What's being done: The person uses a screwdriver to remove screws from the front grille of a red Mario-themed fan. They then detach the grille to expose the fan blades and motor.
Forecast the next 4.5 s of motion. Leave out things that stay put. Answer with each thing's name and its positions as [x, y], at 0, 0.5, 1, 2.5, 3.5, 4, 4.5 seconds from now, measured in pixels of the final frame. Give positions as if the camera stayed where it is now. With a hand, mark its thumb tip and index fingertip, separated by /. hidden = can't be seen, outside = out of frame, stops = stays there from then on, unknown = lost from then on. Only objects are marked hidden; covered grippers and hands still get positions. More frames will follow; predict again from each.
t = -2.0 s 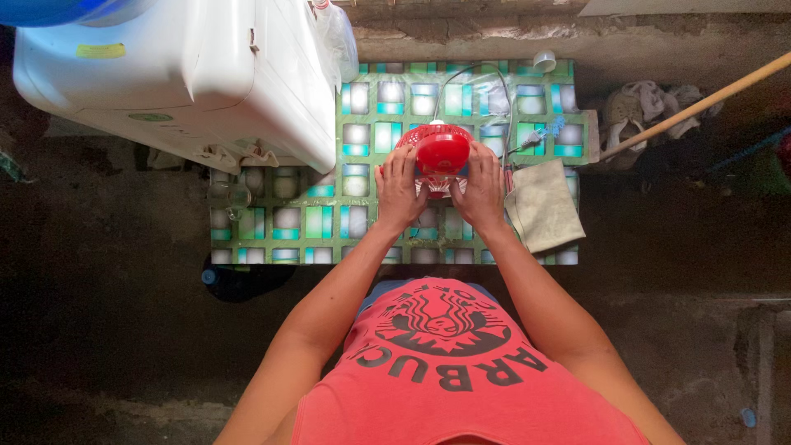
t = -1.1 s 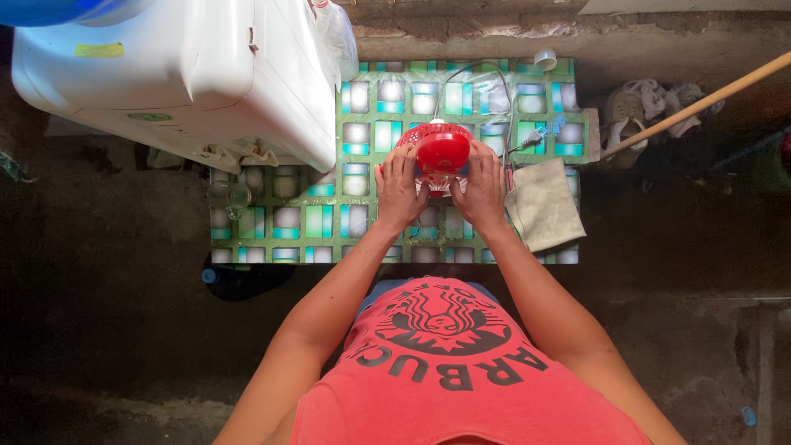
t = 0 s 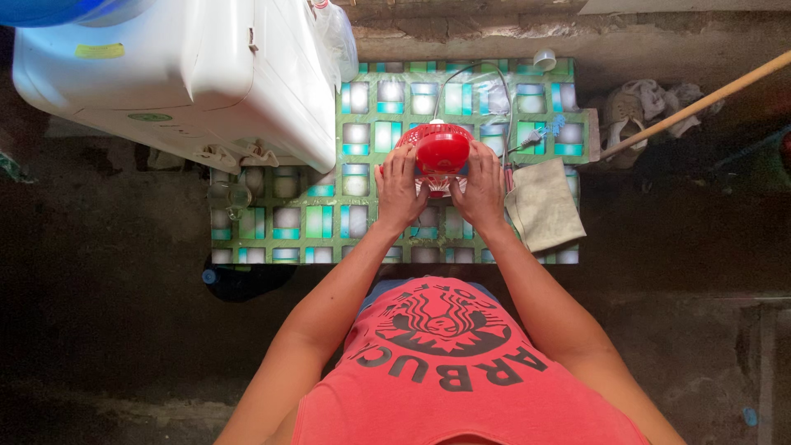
red Mario-themed fan: [439, 157] [439, 157] [451, 159] [439, 160] [444, 175] [440, 175] [432, 163]
dark-handled screwdriver: [508, 169] [508, 169] [517, 159] [494, 148] [474, 166] [469, 119] [493, 129]
left hand: [424, 185]/[414, 146] [425, 185]/[415, 146] [421, 175]/[420, 134] [460, 177]/[448, 178] [448, 181]/[426, 137] [409, 221]/[396, 197] [384, 160]/[382, 154]
right hand: [453, 180]/[468, 140] [454, 179]/[468, 140] [513, 163]/[519, 147] [490, 164]/[484, 153] [461, 166]/[459, 170] [462, 140]/[454, 117] [477, 138]/[481, 130]

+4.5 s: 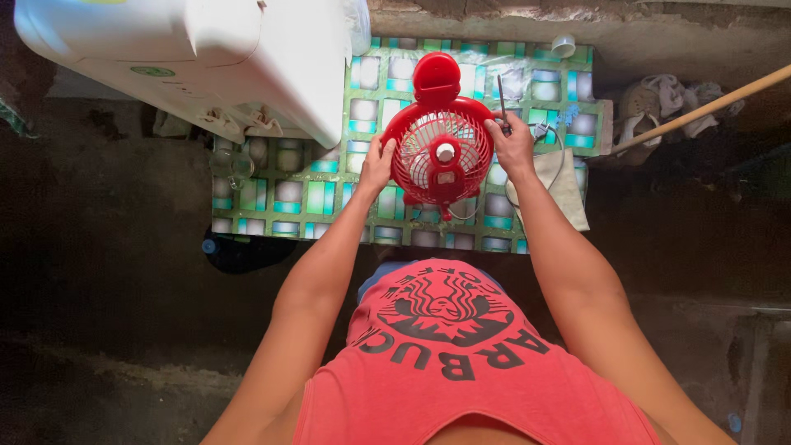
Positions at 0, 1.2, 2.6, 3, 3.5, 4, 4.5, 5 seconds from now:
red Mario-themed fan: [440, 146] [447, 174] [469, 176] stops
dark-handled screwdriver: [504, 114] [459, 136] [421, 164] [417, 165] [414, 166] [420, 162] [410, 162] [413, 163]
left hand: [391, 140]/[390, 134] [388, 168]/[365, 156] [412, 173]/[406, 155] [412, 173]/[405, 154] [413, 175]/[406, 155] [415, 170]/[407, 151] [413, 175]/[408, 155] [413, 168]/[406, 148]
right hand: [487, 123]/[491, 115] [470, 153]/[469, 137] [422, 167]/[424, 161] [414, 169]/[429, 170] [415, 173]/[428, 170] [415, 163]/[437, 165] [414, 164]/[420, 161] [421, 167]/[435, 167]

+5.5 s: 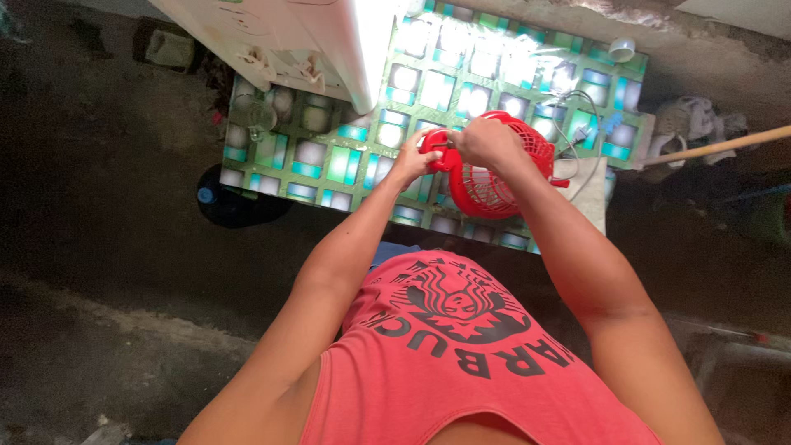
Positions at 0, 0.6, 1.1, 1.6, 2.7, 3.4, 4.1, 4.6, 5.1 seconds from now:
red Mario-themed fan: [494, 166] [495, 169] [496, 167] [497, 170] [485, 163] [485, 163] [484, 163] stops
dark-handled screwdriver: [450, 142] [446, 148] [442, 153] [453, 157] [494, 147] [496, 148] [496, 150] [495, 151] [477, 149]
left hand: [441, 154]/[438, 130] [430, 160]/[434, 135] [421, 152]/[431, 140] [433, 176]/[435, 140] [450, 173]/[453, 122] [450, 174]/[453, 122] [451, 175]/[454, 122] [450, 175]/[453, 124] [440, 155]/[439, 122]
right hand: [447, 138]/[473, 145] [450, 147]/[456, 140] [451, 151]/[453, 148] [456, 152]/[474, 151] [499, 159]/[501, 146] [496, 161]/[512, 148] [501, 159]/[513, 146] [501, 145]/[517, 151] [485, 151]/[502, 149]

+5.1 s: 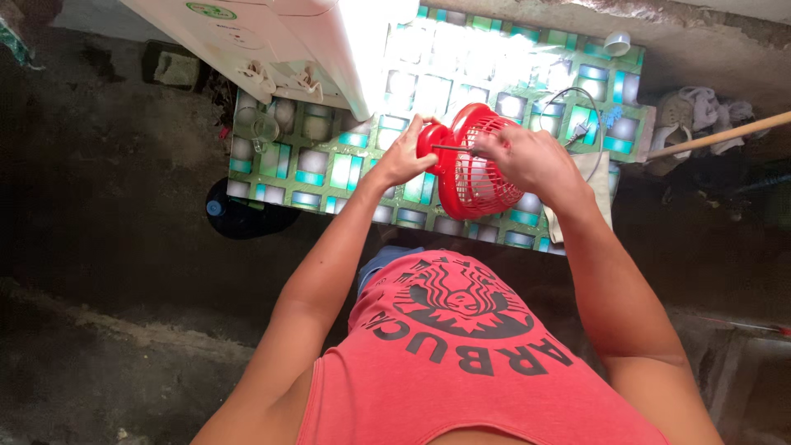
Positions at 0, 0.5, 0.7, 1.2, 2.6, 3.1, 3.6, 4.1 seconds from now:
dark-handled screwdriver: [472, 150] [460, 150] [461, 148] [455, 149] [470, 137] [471, 137] [462, 139] [458, 139]
left hand: [437, 157]/[435, 124] [431, 151]/[430, 122] [428, 151]/[431, 125] [424, 150]/[427, 125] [425, 147]/[425, 127] [430, 144]/[429, 136] [434, 148]/[422, 146] [431, 150]/[420, 148]
right hand: [480, 152]/[498, 149] [471, 159]/[479, 142] [472, 155]/[477, 136] [470, 159]/[467, 144] [479, 147]/[482, 132] [481, 144]/[487, 131] [468, 135]/[484, 141] [465, 143]/[479, 139]

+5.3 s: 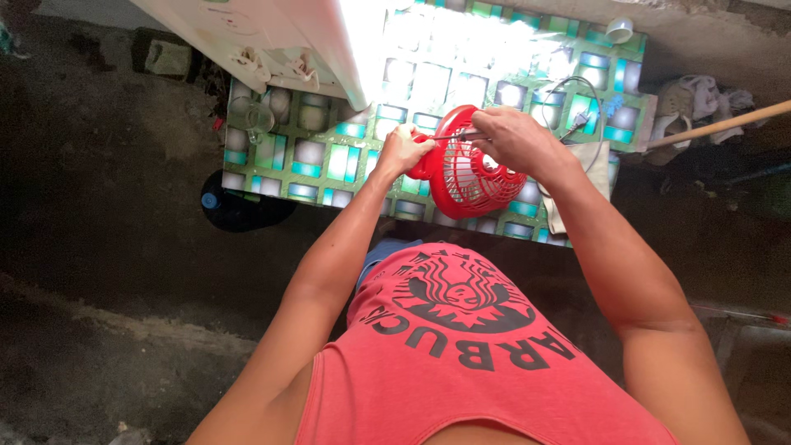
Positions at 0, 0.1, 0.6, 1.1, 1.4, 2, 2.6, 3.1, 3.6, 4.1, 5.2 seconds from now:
red Mario-themed fan: [471, 164] [471, 163] [473, 162] [469, 162] [472, 162] [471, 163] [469, 163] [470, 158] [470, 154] [472, 151] [475, 148]
dark-handled screwdriver: [460, 137] [459, 133] [462, 135] [462, 135] [463, 132] [464, 135] [464, 133] [474, 126] [464, 159] [460, 158] [459, 154]
left hand: [433, 142]/[420, 141] [433, 142]/[420, 140] [433, 141]/[419, 141] [431, 140]/[420, 139] [432, 142]/[418, 140] [432, 141]/[419, 141] [432, 141]/[420, 139] [421, 139]/[421, 122] [420, 134]/[414, 124] stops
right hand: [474, 140]/[484, 130] [470, 137]/[480, 128] [468, 141]/[481, 132] [469, 138]/[483, 129] [470, 136]/[481, 126] [471, 139]/[478, 125] [476, 138]/[472, 126] [483, 130]/[485, 120] [473, 159]/[483, 155] [461, 160]/[474, 162] [461, 141]/[480, 157]

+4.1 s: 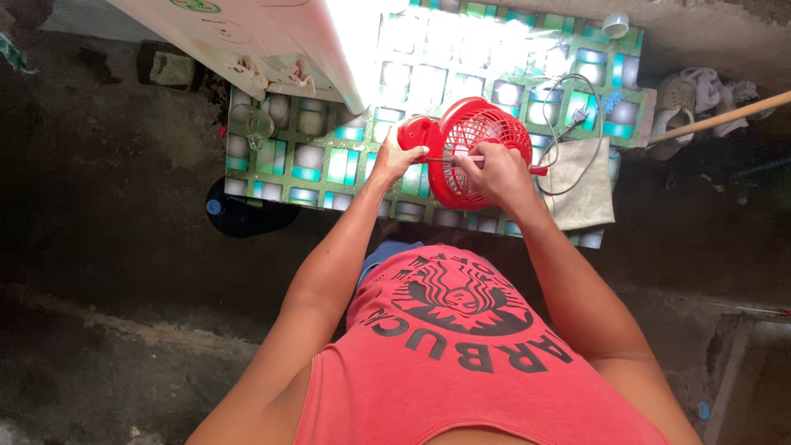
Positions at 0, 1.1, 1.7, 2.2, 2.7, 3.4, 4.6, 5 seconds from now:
red Mario-themed fan: [471, 152] [474, 149] [475, 149] [472, 150] [475, 148] [475, 149] [476, 160] [476, 167]
dark-handled screwdriver: [457, 159] [457, 155] [457, 156] [457, 155] [457, 155] [460, 154] [492, 136] [493, 135]
left hand: [424, 150]/[412, 125] [428, 145]/[415, 130] [428, 144]/[414, 131] [427, 144]/[415, 131] [428, 143]/[415, 129] [429, 144]/[417, 134] [426, 141]/[422, 138] [440, 147]/[438, 143]
right hand: [458, 161]/[471, 163] [458, 142]/[477, 158] [459, 145]/[477, 165] [459, 163]/[467, 146] [461, 162]/[473, 144] [461, 162]/[474, 140] [499, 138]/[508, 132] [501, 134]/[509, 130]

